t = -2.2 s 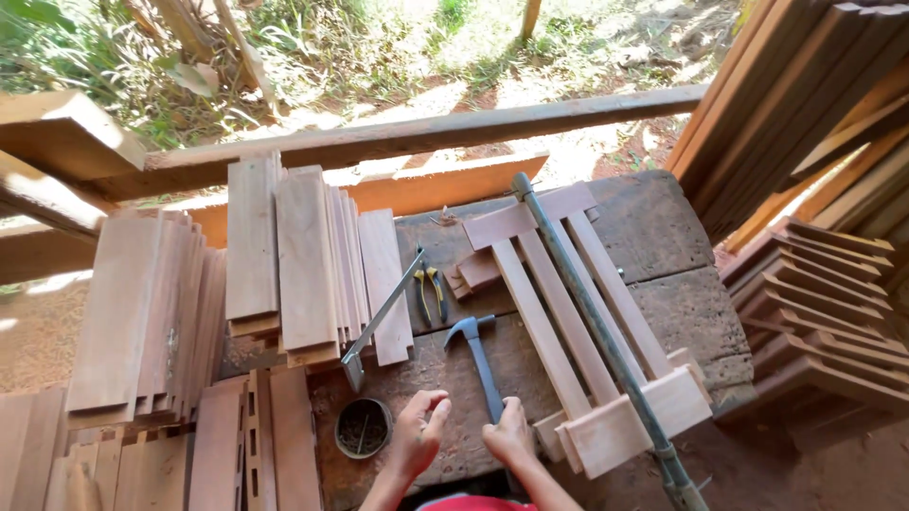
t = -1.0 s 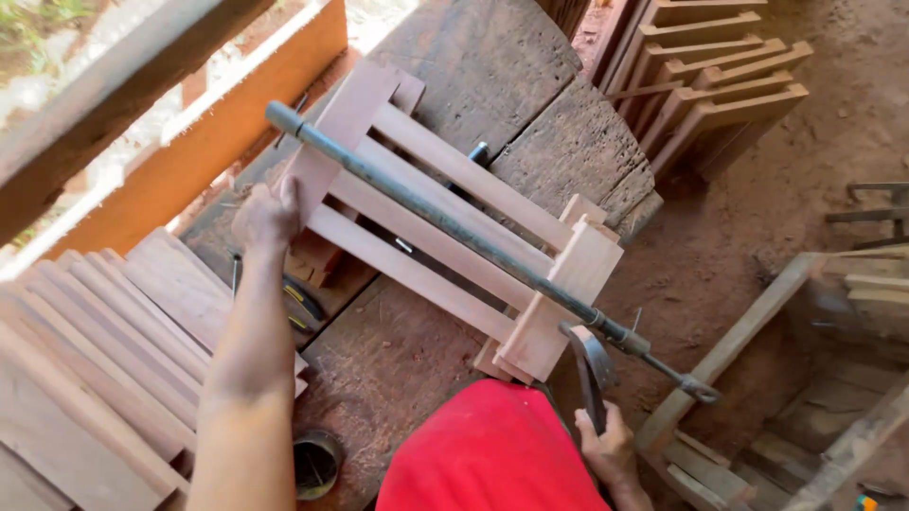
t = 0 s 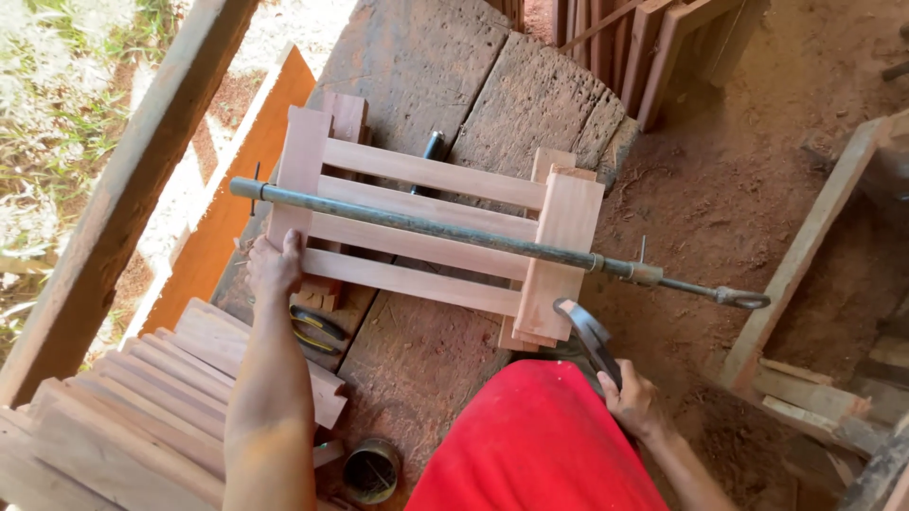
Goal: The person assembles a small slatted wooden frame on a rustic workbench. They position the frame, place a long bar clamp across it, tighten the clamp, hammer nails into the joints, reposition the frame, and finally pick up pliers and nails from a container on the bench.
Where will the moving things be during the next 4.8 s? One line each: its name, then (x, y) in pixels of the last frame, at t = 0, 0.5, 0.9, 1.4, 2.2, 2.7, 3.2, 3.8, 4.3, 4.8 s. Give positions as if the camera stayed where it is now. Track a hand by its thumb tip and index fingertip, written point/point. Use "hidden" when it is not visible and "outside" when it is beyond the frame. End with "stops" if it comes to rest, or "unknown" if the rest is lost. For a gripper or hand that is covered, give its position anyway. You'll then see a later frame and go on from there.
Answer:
dark steel claw hammer: (595, 348) (549, 330) (549, 312) (551, 301) (553, 258) (560, 227) (551, 280) (443, 358) (441, 360) (465, 361)
left hand: (291, 232)/(266, 241) (289, 231)/(253, 237) (291, 231)/(254, 238) (291, 228)/(256, 235) (291, 230)/(259, 238) (291, 230)/(258, 238) (448, 412)/(450, 405) outside unknown
right hand: (606, 376)/(613, 367) (564, 357)/(571, 346) (552, 340)/(562, 333) (556, 331)/(567, 323) (552, 284)/(569, 296) (553, 248)/(565, 265) (545, 318)/(563, 316) (491, 383)/(471, 355) (512, 398)/(486, 371) (550, 398)/(526, 370)

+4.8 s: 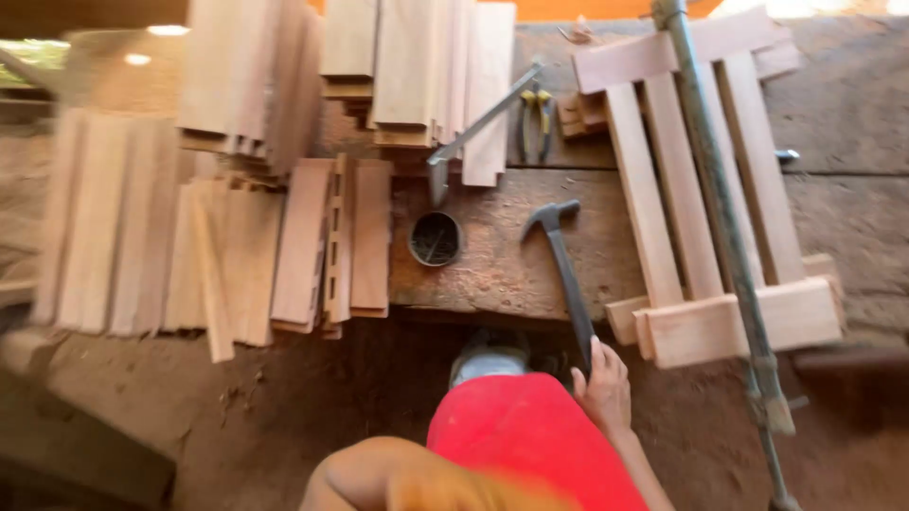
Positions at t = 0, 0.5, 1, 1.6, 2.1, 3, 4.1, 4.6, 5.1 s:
dark steel claw hammer: (567, 277) (557, 268) (552, 261) (550, 252) (611, 320) (650, 376) (652, 375) (662, 361) (662, 359)
right hand: (571, 369)/(592, 335) (569, 365)/(590, 336) (560, 355)/(573, 329) (556, 325)/(577, 296) (593, 360)/(607, 358) (615, 388)/(614, 385) (612, 393)/(612, 397) (628, 391)/(646, 391) (626, 390)/(627, 387)

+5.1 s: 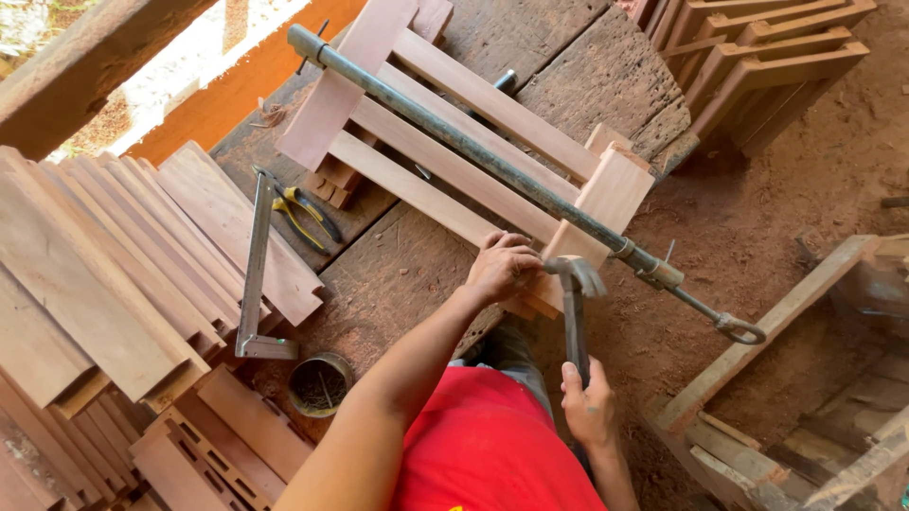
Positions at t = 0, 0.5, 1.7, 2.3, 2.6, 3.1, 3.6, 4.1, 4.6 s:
dark steel claw hammer: (574, 315) (608, 318) (574, 316) (616, 342) (599, 321) (590, 325) (573, 306) (565, 310) (599, 300)
left hand: (536, 272)/(541, 268) (516, 194)/(499, 155) (524, 201)/(504, 159) (526, 201)/(505, 160) (526, 199)/(506, 159) (526, 199)/(508, 158) (525, 196)/(506, 156) (524, 198)/(505, 156) (253, 359)/(245, 355)
right hand: (571, 368)/(572, 358) (594, 378)/(601, 360) (570, 368)/(576, 358) (586, 383)/(594, 374) (583, 372)/(588, 367) (574, 371)/(583, 365) (570, 357)/(579, 356) (566, 359)/(575, 363) (590, 345)/(591, 354)

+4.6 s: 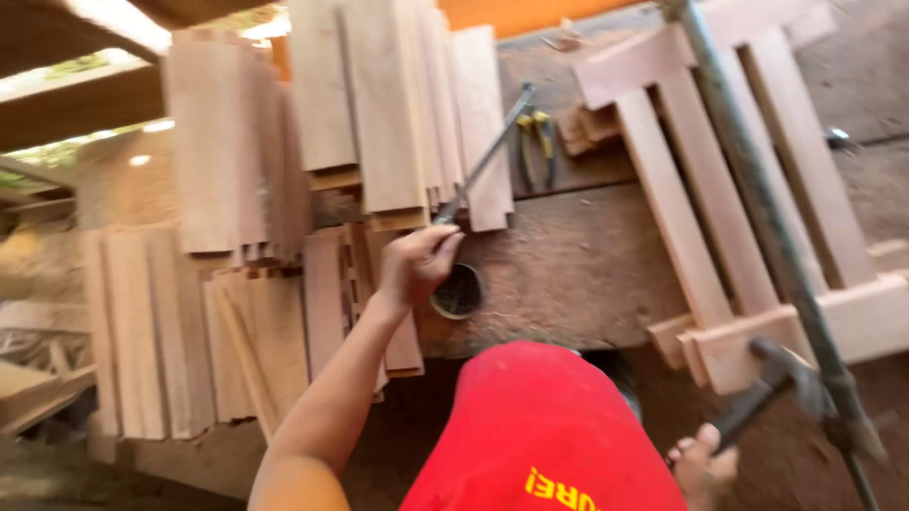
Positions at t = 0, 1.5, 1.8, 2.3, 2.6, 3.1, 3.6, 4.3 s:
dark steel claw hammer: (754, 400) (729, 389) (729, 385) (727, 397) (725, 394) (722, 398) (724, 399) (750, 399)
left hand: (465, 242)/(462, 235) (510, 272)/(515, 262) (630, 269)/(644, 261) (745, 304)/(744, 302) (771, 316)/(762, 314) (768, 314)/(768, 309) (771, 319)/(770, 313) (764, 319)/(765, 318)
right hand: (712, 431)/(704, 440) (688, 420)/(679, 433) (692, 420)/(680, 433) (694, 423)/(678, 430) (693, 425)/(678, 430) (693, 427)/(679, 428) (694, 428)/(680, 429) (718, 431)/(715, 430)

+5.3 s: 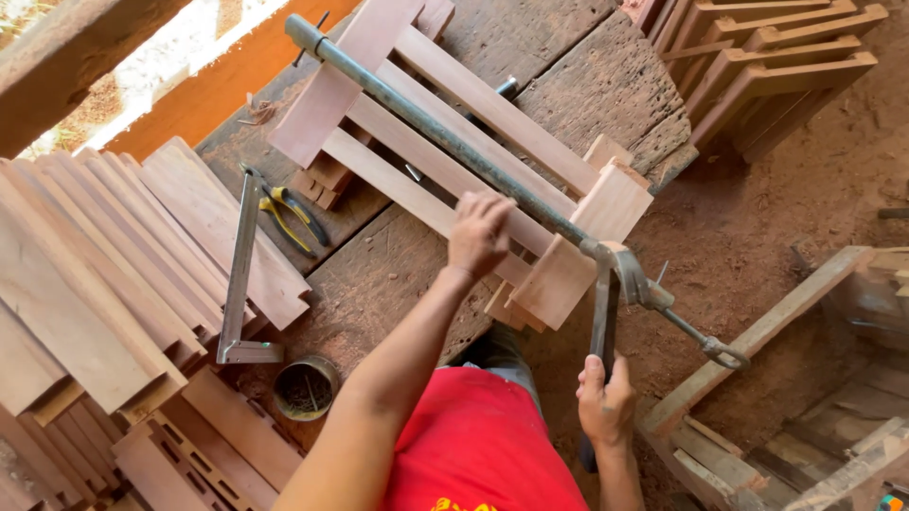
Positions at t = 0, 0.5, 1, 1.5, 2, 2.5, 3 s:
dark steel claw hammer: (606, 315) (589, 309) (583, 307) (666, 353) (599, 315) (611, 316) (595, 303)
left hand: (503, 220)/(515, 205) (498, 219)/(482, 177) (498, 219)/(483, 178) (506, 201)/(496, 159) (516, 192)/(500, 163) stops
right hand: (592, 362)/(592, 363) (585, 359)/(593, 353) (581, 359)/(592, 353) (628, 392)/(633, 371) (593, 364)/(601, 357) (598, 361)/(605, 359) (583, 352)/(598, 351)

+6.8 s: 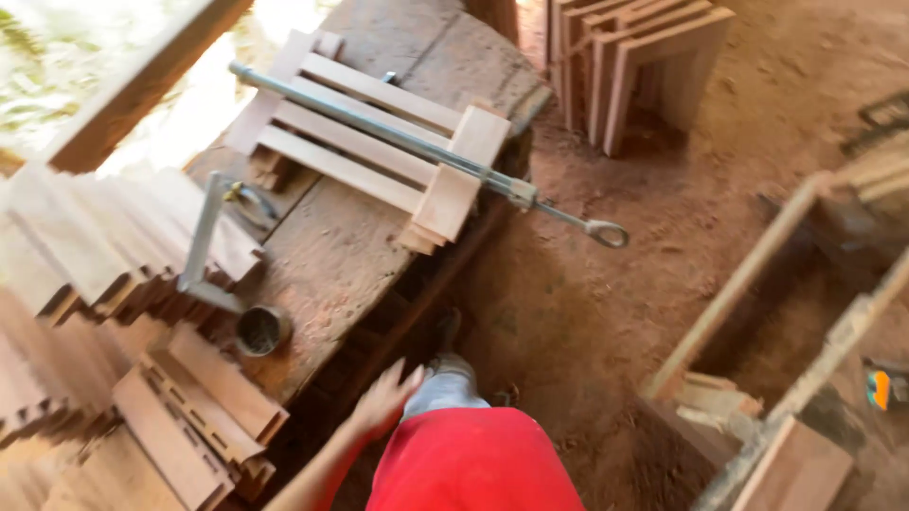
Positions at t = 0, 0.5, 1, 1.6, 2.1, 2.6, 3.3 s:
dark steel claw hammer: hidden hidden (525, 262) (468, 244) (471, 236) (474, 241) (500, 256)
left hand: (419, 376)/(398, 363) (361, 423)/(406, 438) (271, 333)/(275, 333) (283, 336)/(287, 338) (274, 361)/(271, 363) (277, 286)/(276, 276) (439, 126)/(442, 126)

